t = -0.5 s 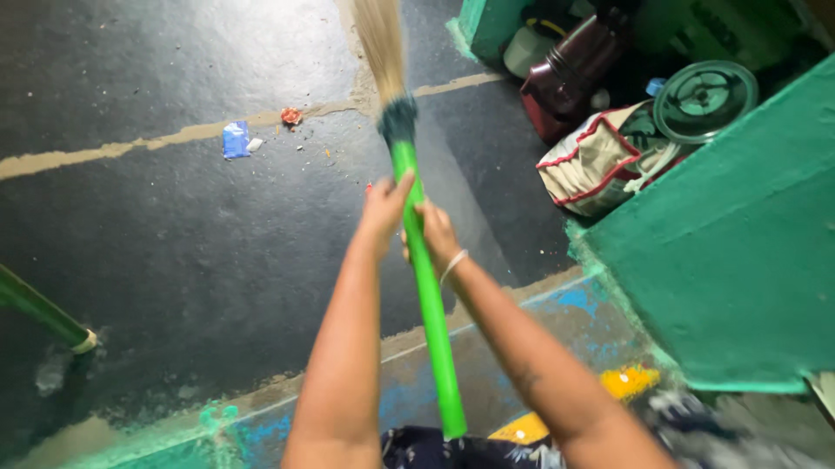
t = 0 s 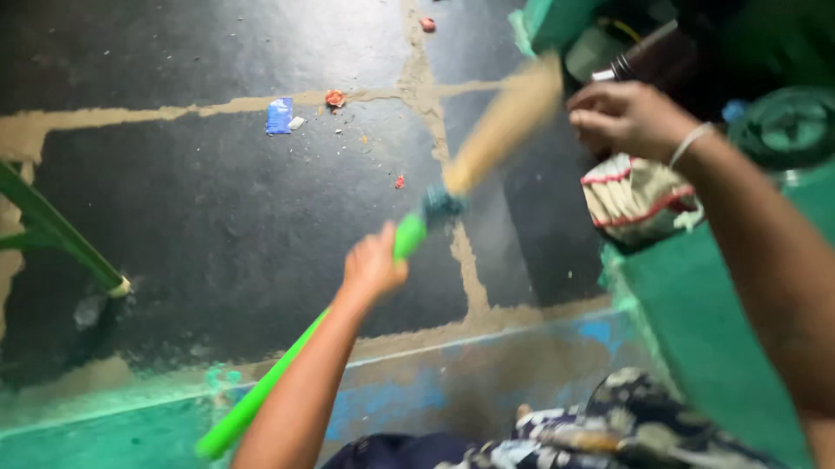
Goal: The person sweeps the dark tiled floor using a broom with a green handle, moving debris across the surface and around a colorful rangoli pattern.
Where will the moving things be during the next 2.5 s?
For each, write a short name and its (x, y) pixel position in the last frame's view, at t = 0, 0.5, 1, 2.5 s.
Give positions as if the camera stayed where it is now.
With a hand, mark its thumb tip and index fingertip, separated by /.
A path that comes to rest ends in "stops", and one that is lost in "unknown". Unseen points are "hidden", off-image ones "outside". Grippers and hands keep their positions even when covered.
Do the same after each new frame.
grass broom with green handle: (415, 228) (423, 374) (377, 318) (383, 217)
left hand: (395, 263)/(389, 238) (429, 383)/(401, 379) (388, 334)/(359, 344) (396, 227)/(371, 244)
right hand: (571, 124)/(566, 116) (534, 100)/(526, 101) (543, 105)/(535, 106) (554, 115)/(546, 115)

